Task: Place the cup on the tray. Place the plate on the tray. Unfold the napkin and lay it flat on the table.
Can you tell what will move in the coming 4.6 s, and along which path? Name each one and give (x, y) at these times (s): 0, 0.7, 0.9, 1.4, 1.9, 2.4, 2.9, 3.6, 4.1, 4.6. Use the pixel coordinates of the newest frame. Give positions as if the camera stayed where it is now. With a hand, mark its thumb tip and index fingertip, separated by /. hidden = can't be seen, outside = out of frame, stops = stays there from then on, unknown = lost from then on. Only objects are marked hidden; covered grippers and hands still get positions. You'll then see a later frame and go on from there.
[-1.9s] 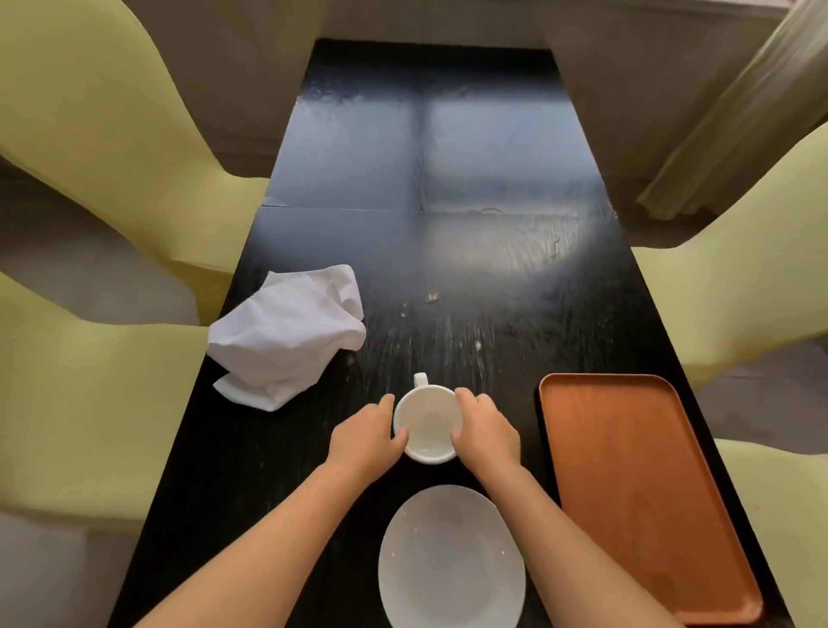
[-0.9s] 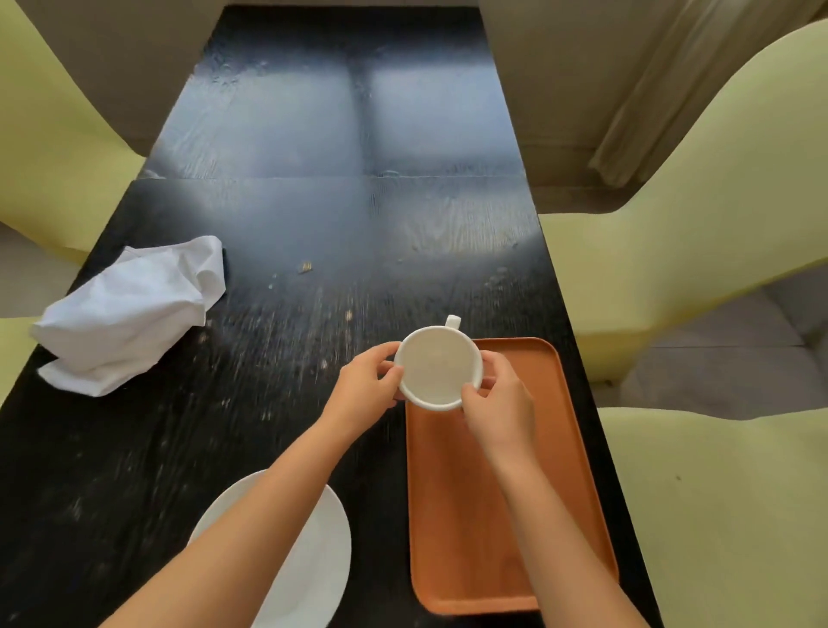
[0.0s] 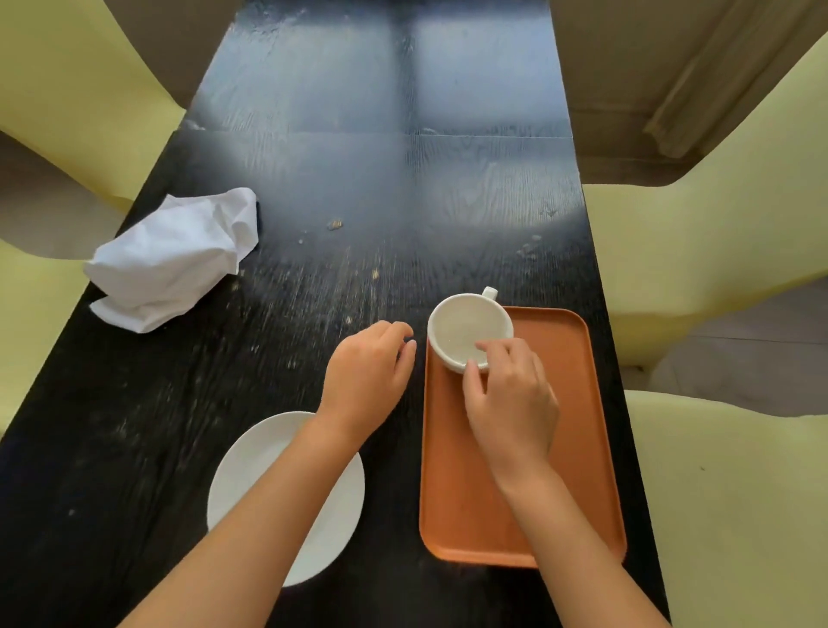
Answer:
white round plate: (286, 499) (286, 499) (290, 494) (318, 473) (481, 473) (485, 480) (494, 482) (458, 465) stops
left hand: (408, 340)/(409, 334) (243, 511)/(216, 475) (239, 507)/(226, 478) (252, 493)/(241, 460) (413, 469)/(419, 431) (417, 477)/(419, 436) (424, 480)/(420, 438) (265, 433)/(265, 414) (3, 385)/(18, 355) (110, 270)/(110, 216)
right hand: (472, 363)/(477, 347) (345, 486)/(360, 434) (337, 476)/(350, 435) (385, 461)/(373, 419) (543, 483)/(549, 438) (544, 482)/(551, 446) (558, 491)/(566, 448) (351, 425)/(350, 390) (118, 352)/(128, 304) (181, 247)/(193, 204)

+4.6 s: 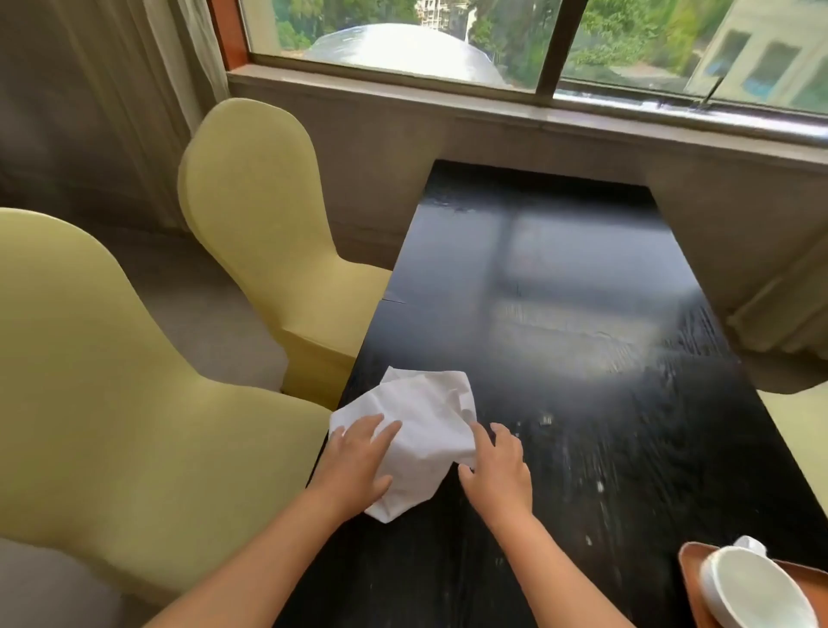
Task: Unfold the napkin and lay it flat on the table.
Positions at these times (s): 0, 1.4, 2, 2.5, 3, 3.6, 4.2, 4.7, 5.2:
white cloth napkin: (408, 434) outside (569, 512) (566, 350) (484, 527) outside outside outside outside
left hand: (391, 468)/(397, 413) (608, 597)/(623, 616) (400, 279)/(397, 298) (343, 245)/(330, 266) outside outside outside outside outside
right hand: (465, 457)/(474, 414) (648, 605)/(654, 613) outside outside outside outside outside outside outside

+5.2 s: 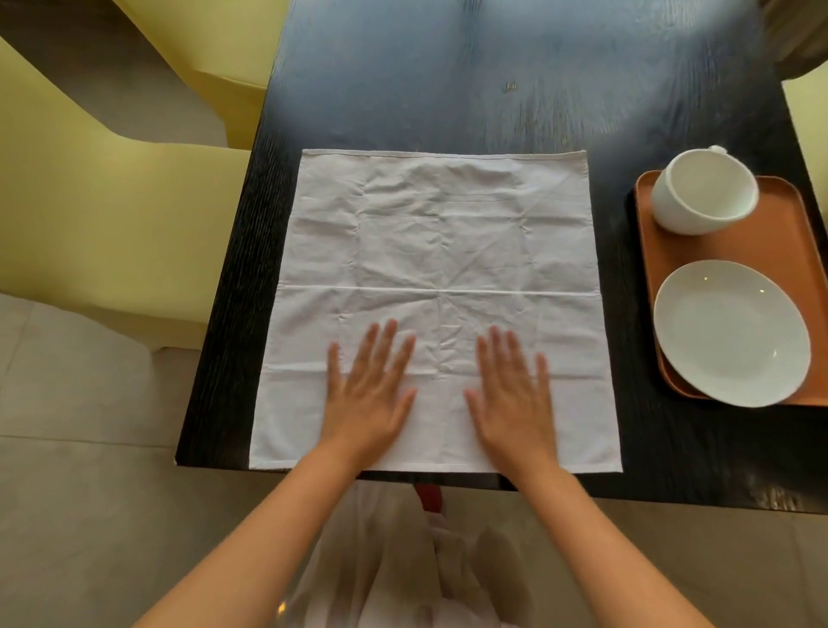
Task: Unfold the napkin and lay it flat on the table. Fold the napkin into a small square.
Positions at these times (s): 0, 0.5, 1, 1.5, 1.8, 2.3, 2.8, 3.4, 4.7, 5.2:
white cloth napkin: (440, 300) (440, 300) (440, 300) (440, 300) (440, 300) (440, 300) (440, 293) (439, 295) (432, 266) (433, 266)
left hand: (411, 385)/(404, 330) (363, 290)/(351, 242) (425, 224)/(428, 193) (367, 178)/(367, 143) (363, 184)/(348, 142) (409, 485)/(409, 428) (376, 456)/(397, 437) (347, 445)/(355, 443) (298, 190)/(299, 187) (307, 191)/(307, 191)
right hand: (471, 383)/(487, 332) (506, 287)/(519, 243) (434, 230)/(441, 190) (533, 179)/(546, 144) (528, 186)/(549, 146) (483, 475)/(487, 452) (502, 443)/(495, 454) (519, 441)/(508, 436) (542, 186)/(543, 196) (540, 180)/(538, 188)

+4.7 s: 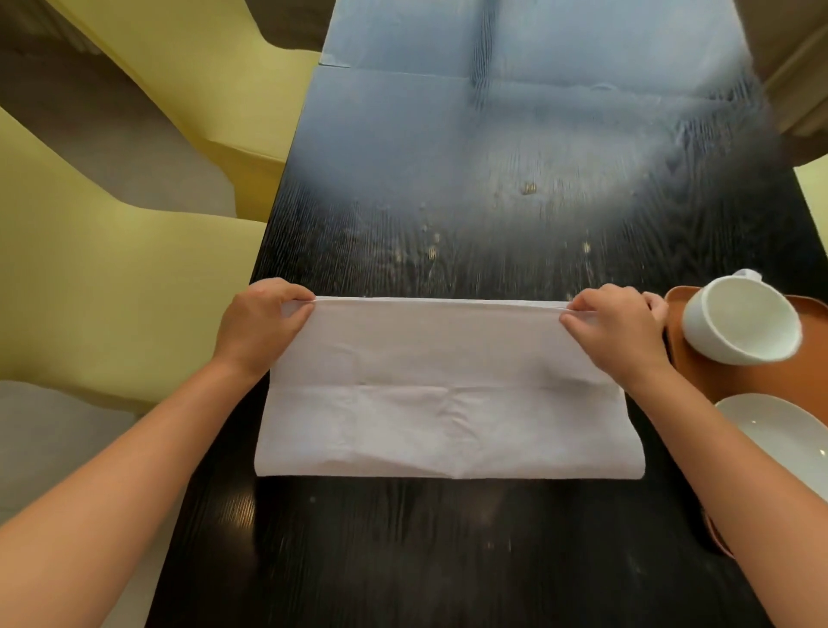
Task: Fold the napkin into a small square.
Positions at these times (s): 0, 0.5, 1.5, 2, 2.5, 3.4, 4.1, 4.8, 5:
white cloth napkin: (449, 386) (448, 382) (451, 381) (451, 381) (451, 381) (445, 385) (433, 383) (367, 377) (363, 379)
left hand: (307, 304)/(308, 299) (316, 296)/(316, 296) (333, 337)/(318, 293) (448, 421)/(452, 376) (345, 440)/(326, 387) (504, 448)/(493, 393) (520, 299)/(507, 297) (303, 314)/(310, 318) (291, 315)/(291, 322)
right hand: (569, 309)/(570, 317) (563, 294)/(561, 301) (578, 333)/(596, 294) (467, 414)/(480, 368) (586, 428)/(613, 385) (624, 420)/(618, 420) (499, 408)/(502, 397) (286, 447)/(284, 430) (268, 458)/(265, 437)

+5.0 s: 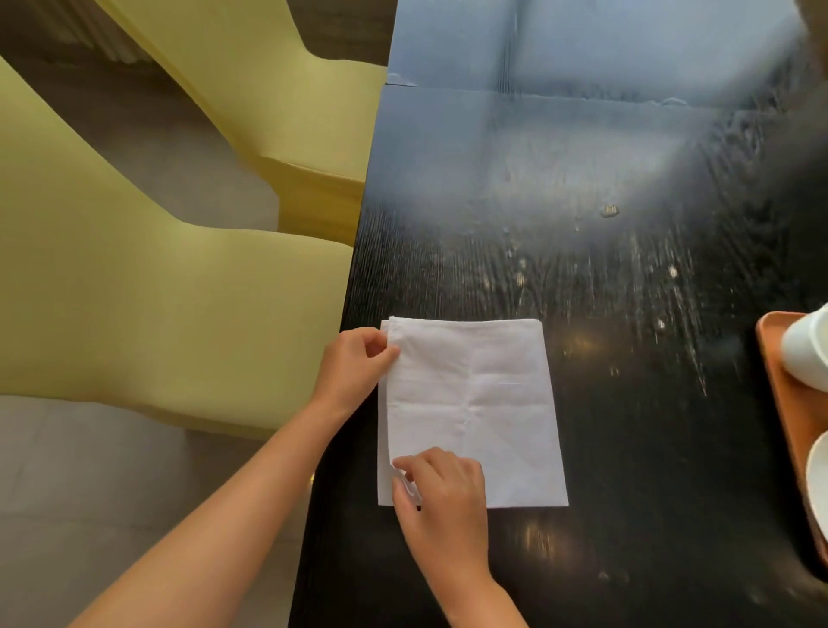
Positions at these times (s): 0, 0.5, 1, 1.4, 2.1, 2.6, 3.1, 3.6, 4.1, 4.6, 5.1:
white cloth napkin: (470, 410) (466, 411) (466, 411) (466, 411) (466, 411) (468, 413) (581, 486) (615, 523) (611, 517) (647, 535) (604, 484)
left hand: (396, 347)/(397, 355) (380, 335)/(377, 313) (455, 363)/(451, 327) (413, 362)/(389, 317) (443, 509)/(438, 434) (452, 506)/(447, 438) (561, 588)/(557, 514) outside/(583, 545) (528, 623)/(537, 581) (544, 545)/(560, 542) (513, 438)/(506, 445)
right hand: (389, 491)/(390, 473) (439, 426)/(434, 411) (467, 347)/(474, 308) (514, 348)/(527, 305) (543, 490)/(550, 436) (547, 442)/(542, 453) (668, 537)/(668, 542) outside/(710, 579) (713, 617)/(705, 610) (749, 538)/(746, 537) (690, 445)/(688, 453)

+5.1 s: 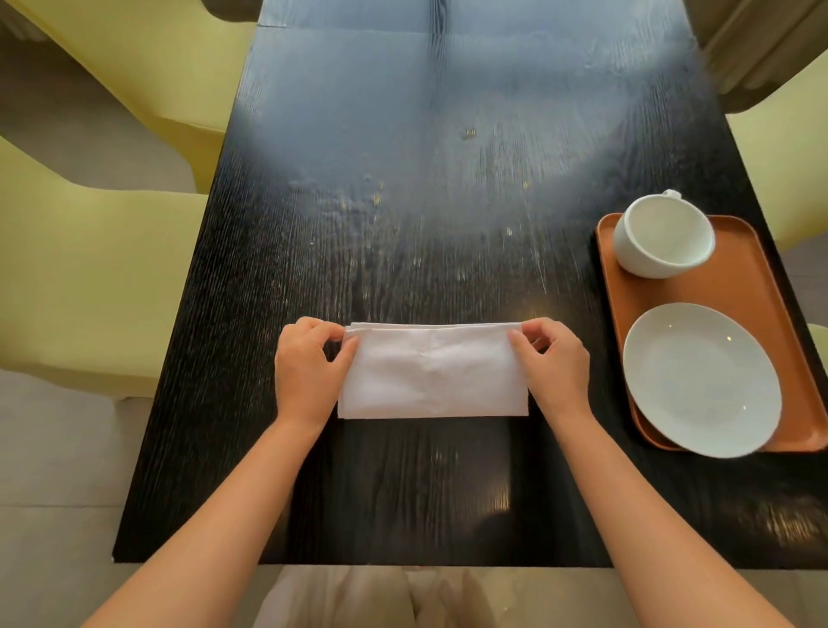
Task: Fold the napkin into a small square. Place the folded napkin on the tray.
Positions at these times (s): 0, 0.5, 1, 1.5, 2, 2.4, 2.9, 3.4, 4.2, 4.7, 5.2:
white cloth napkin: (433, 370) (433, 371) (433, 371) (433, 371) (430, 371) (388, 370) (373, 373) (378, 375) (381, 392) (394, 407) (566, 424)
left hand: (351, 336)/(344, 343) (427, 375)/(429, 333) (374, 381)/(358, 330) (469, 409)/(454, 349) (476, 416)/(443, 349) (374, 390)/(375, 362) (335, 394)/(335, 336) (369, 379)/(366, 334) (354, 421)/(335, 373) (357, 435)/(345, 384) (482, 414)/(485, 396)
right hand: (512, 328)/(512, 336) (449, 371)/(451, 329) (502, 370)/(509, 322) (516, 380)/(548, 342) (500, 358)/(495, 373) (409, 345)/(407, 357) (402, 361)/(408, 322) (385, 380)/(392, 331) (418, 403)/(435, 375) (429, 391)/(429, 396) (696, 425)/(713, 415)

